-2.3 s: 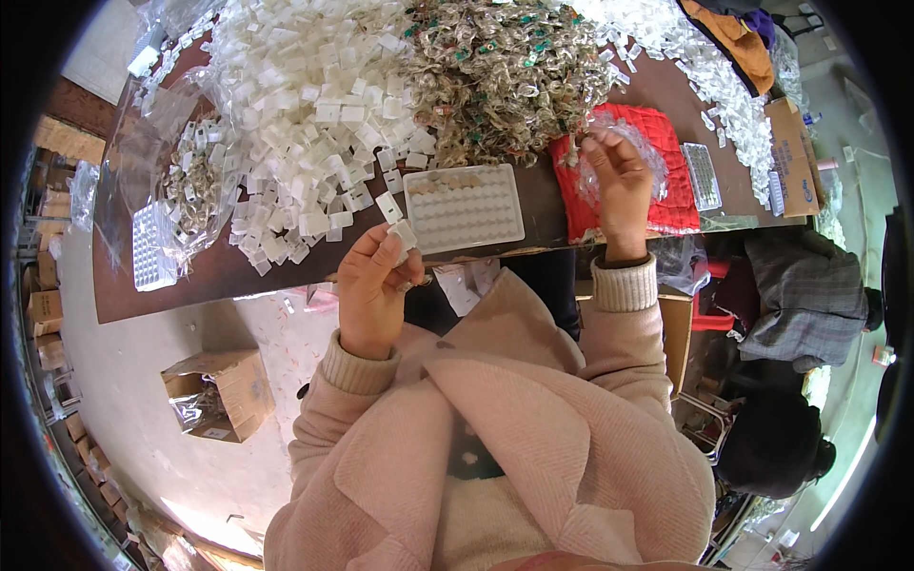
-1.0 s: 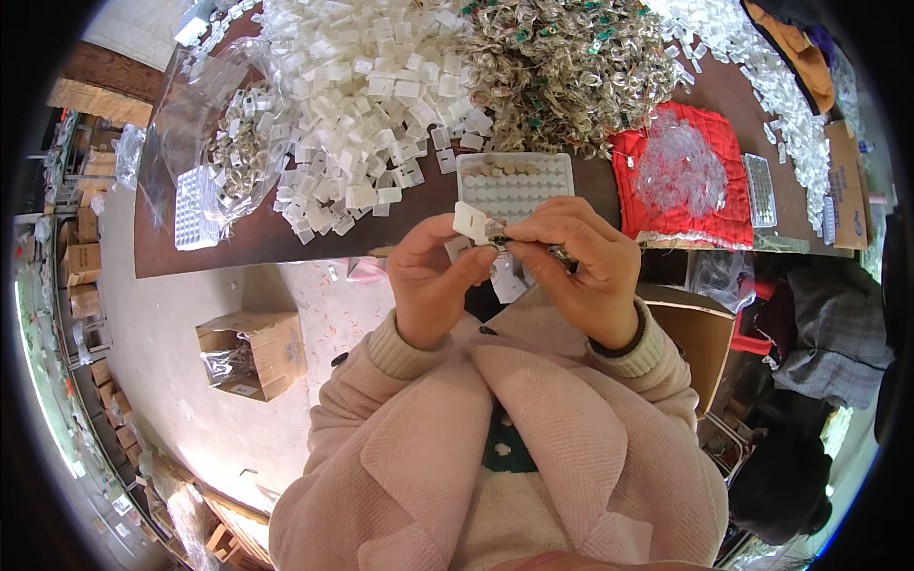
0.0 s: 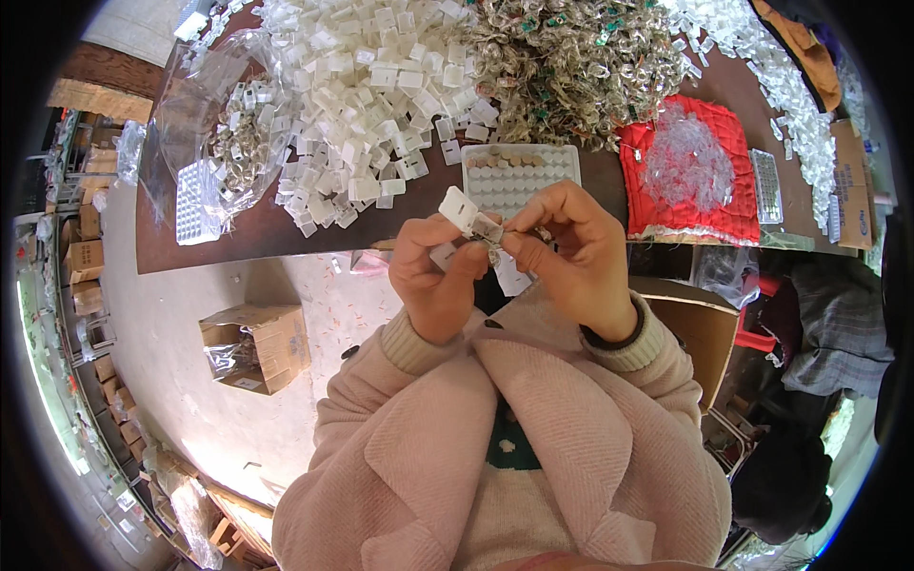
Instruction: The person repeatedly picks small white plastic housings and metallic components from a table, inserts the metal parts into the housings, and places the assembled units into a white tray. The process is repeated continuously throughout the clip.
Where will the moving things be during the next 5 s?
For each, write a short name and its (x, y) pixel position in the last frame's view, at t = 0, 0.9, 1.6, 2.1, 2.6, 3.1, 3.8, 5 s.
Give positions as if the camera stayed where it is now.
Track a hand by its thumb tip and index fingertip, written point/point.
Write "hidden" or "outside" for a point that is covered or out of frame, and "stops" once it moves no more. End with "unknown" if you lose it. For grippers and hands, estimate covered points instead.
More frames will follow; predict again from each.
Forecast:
white hinged plastic housing: (470, 217) (447, 197) (453, 192) (461, 192) (450, 191) (453, 189) (467, 196) (479, 225)
LED wire string with green circuit board: (507, 243) (481, 243) (475, 245) (477, 250) (472, 242) (473, 246) (477, 271) (477, 286)
left hand: (476, 245)/(454, 229) (439, 215)/(435, 204) (443, 216)/(439, 197) (448, 220)/(448, 200) (442, 212)/(438, 198) (444, 215)/(443, 201) (451, 222)/(454, 209) (463, 223)/(482, 216)
right hand: (512, 244)/(513, 226) (518, 173)/(508, 155) (493, 183)/(489, 169) (486, 215)/(469, 196) (497, 186)/(485, 167) (481, 201)/(473, 187) (484, 249)/(474, 215) (508, 255)/(492, 226)

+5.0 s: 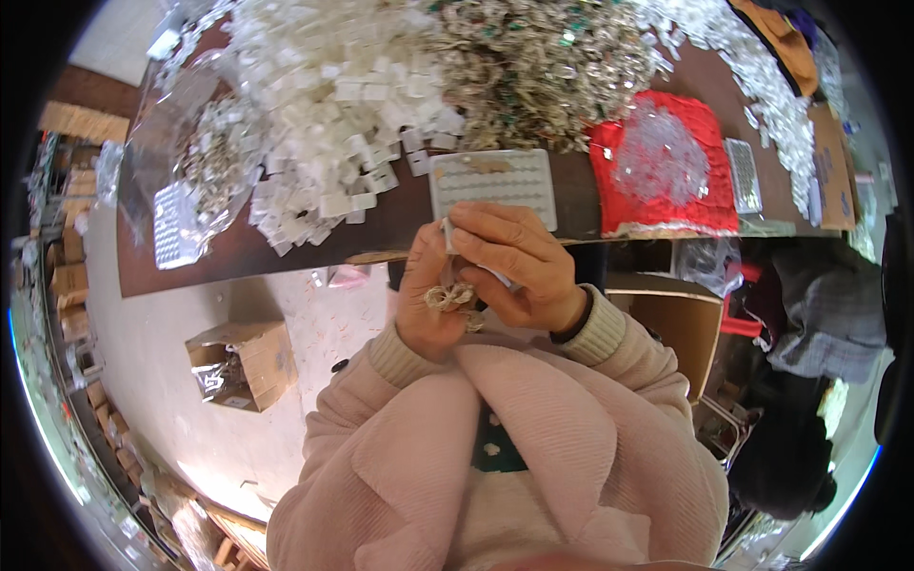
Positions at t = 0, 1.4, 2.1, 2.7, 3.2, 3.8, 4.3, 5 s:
white hinged plastic housing: (448, 236) (497, 243) (509, 243) (526, 243) (518, 250) (493, 256) (512, 274) (458, 259)
LED wire string with green circuit board: (451, 295) (511, 287) (518, 287) (535, 282) (527, 291) (506, 298) (514, 304) (489, 289)
LED wire string with green circuit board: hidden hidden hidden hidden hidden (602, 141) (562, 269) (501, 245)
left hand: (433, 233)/(452, 225) (480, 236)/(492, 237) (491, 243)/(497, 228) (506, 240)/(509, 226) (501, 253)/(501, 239) (485, 233)/(502, 228) (517, 242)/(531, 240) (484, 252)/(481, 238)
right hand: (479, 264)/(459, 237) (647, 190)/(649, 182) (531, 234)/(528, 226) (586, 216)/(589, 208) (535, 247)/(537, 236) (606, 151)/(612, 133) (559, 246)/(554, 246) (513, 254)/(514, 228)

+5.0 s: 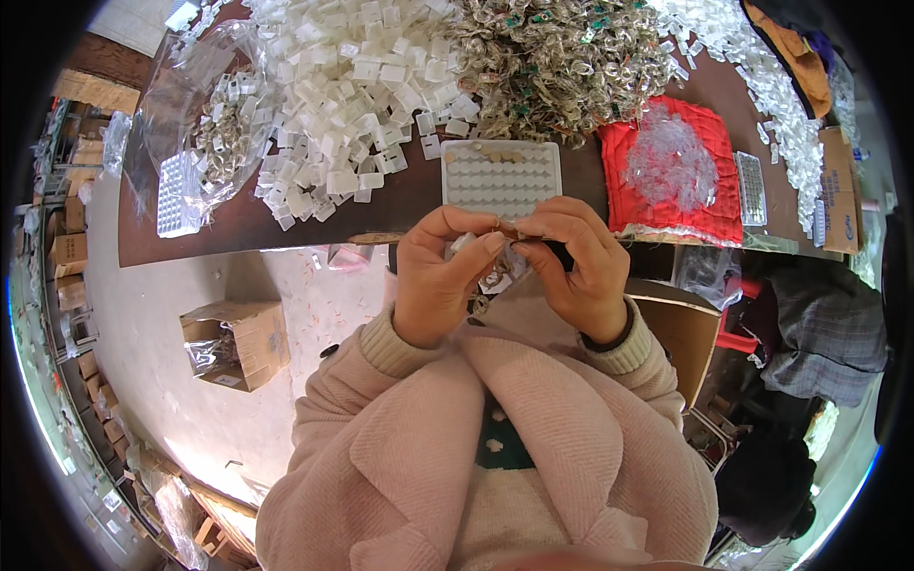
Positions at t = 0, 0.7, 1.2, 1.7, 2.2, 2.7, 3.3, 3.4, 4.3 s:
white hinged plastic housing: hidden hidden (468, 215) (466, 204) (455, 217) (453, 199) (450, 204) (448, 203) (449, 191)
LED wire string with green circuit board: (508, 233) (495, 234) (505, 228) (492, 237) (482, 235) (472, 245) (466, 251) (464, 253) (456, 255)
left hand: (491, 239)/(489, 225) (378, 196)/(369, 169) (470, 241)/(471, 221) (471, 234)/(462, 212) (470, 241)/(456, 213) (463, 234)/(444, 212) (444, 242)/(433, 220) (445, 240)/(434, 219) (434, 217)/(437, 198)
right hand: (520, 243)/(524, 216) (519, 235)/(516, 225) (516, 219)/(511, 199) (501, 229)/(501, 208) (500, 243)/(496, 223) (489, 241)/(484, 218) (477, 247)/(482, 221) (474, 250)/(473, 223) (494, 192)/(485, 180)

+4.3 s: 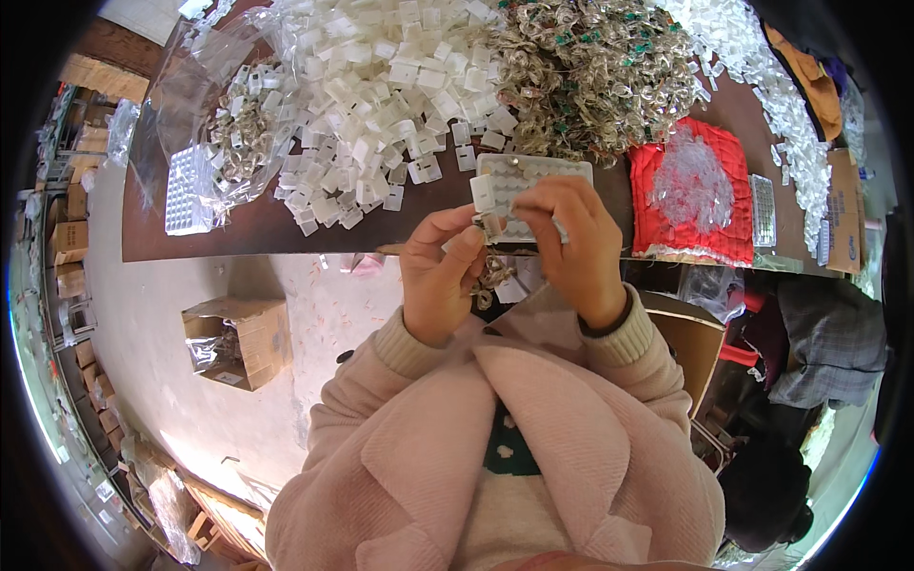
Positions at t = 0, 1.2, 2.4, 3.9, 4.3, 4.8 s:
white hinged plastic housing: (486, 206) (479, 207) (513, 233) (496, 248) (516, 261) (544, 271)
LED wire string with green circuit board: (490, 271) (483, 270) (507, 308) (510, 309) (519, 320) (539, 322)
left hand: (470, 232)/(472, 211) (461, 226)/(468, 206) (487, 244)/(498, 231) (474, 247)/(487, 231) (493, 258)/(502, 245) (524, 274)/(526, 254)
right hand: (531, 209)/(524, 198) (537, 186)/(534, 169) (525, 219)/(519, 198) (607, 258)/(615, 234) (602, 257)/(604, 249) (563, 264)/(562, 254)

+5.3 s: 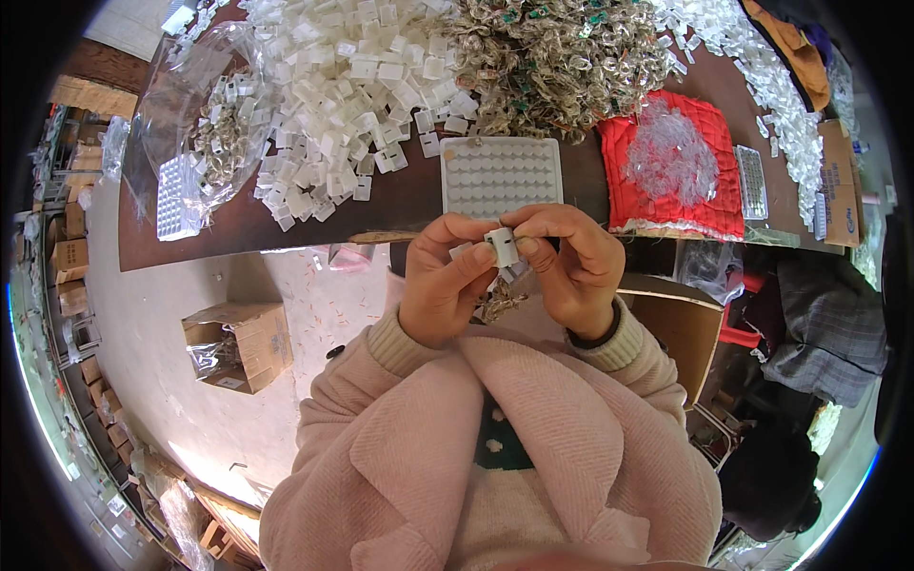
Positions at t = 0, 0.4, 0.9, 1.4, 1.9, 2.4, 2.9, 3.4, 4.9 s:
white hinged plastic housing: hidden hidden hidden hidden hidden (375, 175) (410, 171) (429, 193) (406, 203)
LED wire string with green circuit board: hidden hidden hidden hidden hidden (514, 101) (512, 57) (453, 208) (441, 232)
left hand: (481, 251)/(483, 230) (482, 250)/(484, 232) (483, 245)/(482, 230) (218, 85)/(196, 68) (392, 165)/(373, 161) (387, 175)/(370, 168) (414, 191)/(403, 169) (433, 217)/(410, 183) (427, 239)/(394, 220)
right hand: (522, 239)/(522, 231) (521, 243)/(519, 233) (519, 240)/(514, 230) (499, 244)/(498, 221) (494, 242)/(486, 226) (526, 116)/(520, 101) (517, 58)/(515, 42) (463, 221)/(444, 154) (454, 243)/(441, 221)

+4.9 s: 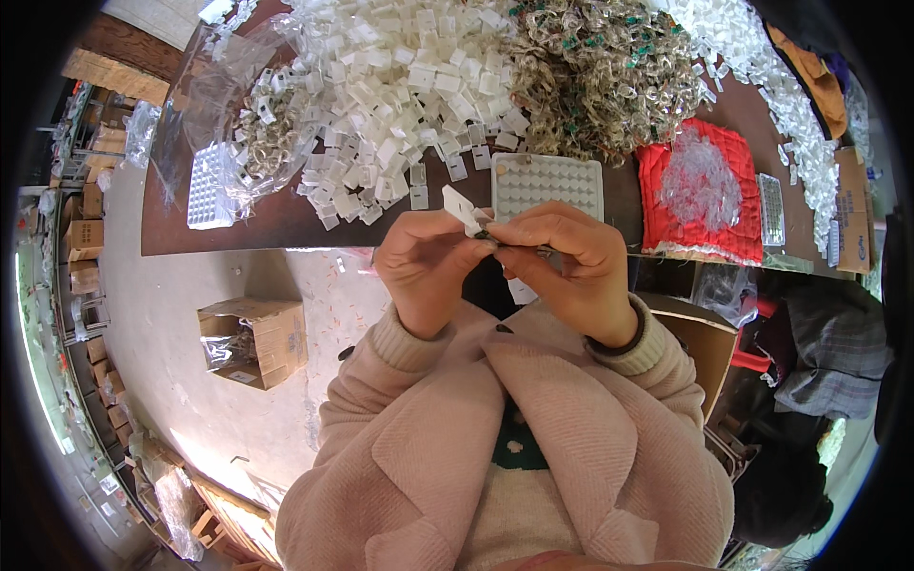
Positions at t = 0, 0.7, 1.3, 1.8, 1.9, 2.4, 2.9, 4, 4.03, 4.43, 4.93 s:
white hinged plastic housing: (464, 213) (466, 205) (455, 205) (453, 203) (460, 203) (464, 203) (489, 189) (512, 186) stops
LED wire string with green circuit board: (497, 243) (483, 240) (473, 260) (466, 258) (471, 259) (473, 259) (500, 241) (516, 229) (514, 230) (510, 231) hidden
left hand: (480, 249)/(452, 228) (467, 238)/(448, 216) (446, 227)/(441, 215) (445, 223)/(441, 212) (448, 223)/(444, 211) (453, 223)/(450, 208) (476, 218)/(475, 197) (499, 206)/(498, 192) (498, 208)/(497, 193) (488, 205)/(491, 190) (490, 202)/(500, 193)
right hand: (509, 255)/(500, 232) (496, 251)/(496, 221) (511, 182)/(506, 162) (547, 164)/(540, 149) (547, 172)/(535, 154) (544, 178)/(541, 163) (519, 212)/(512, 189) (535, 203)/(538, 186) (535, 205)/(539, 189) (532, 206)/(524, 187) (523, 202)/(513, 183)

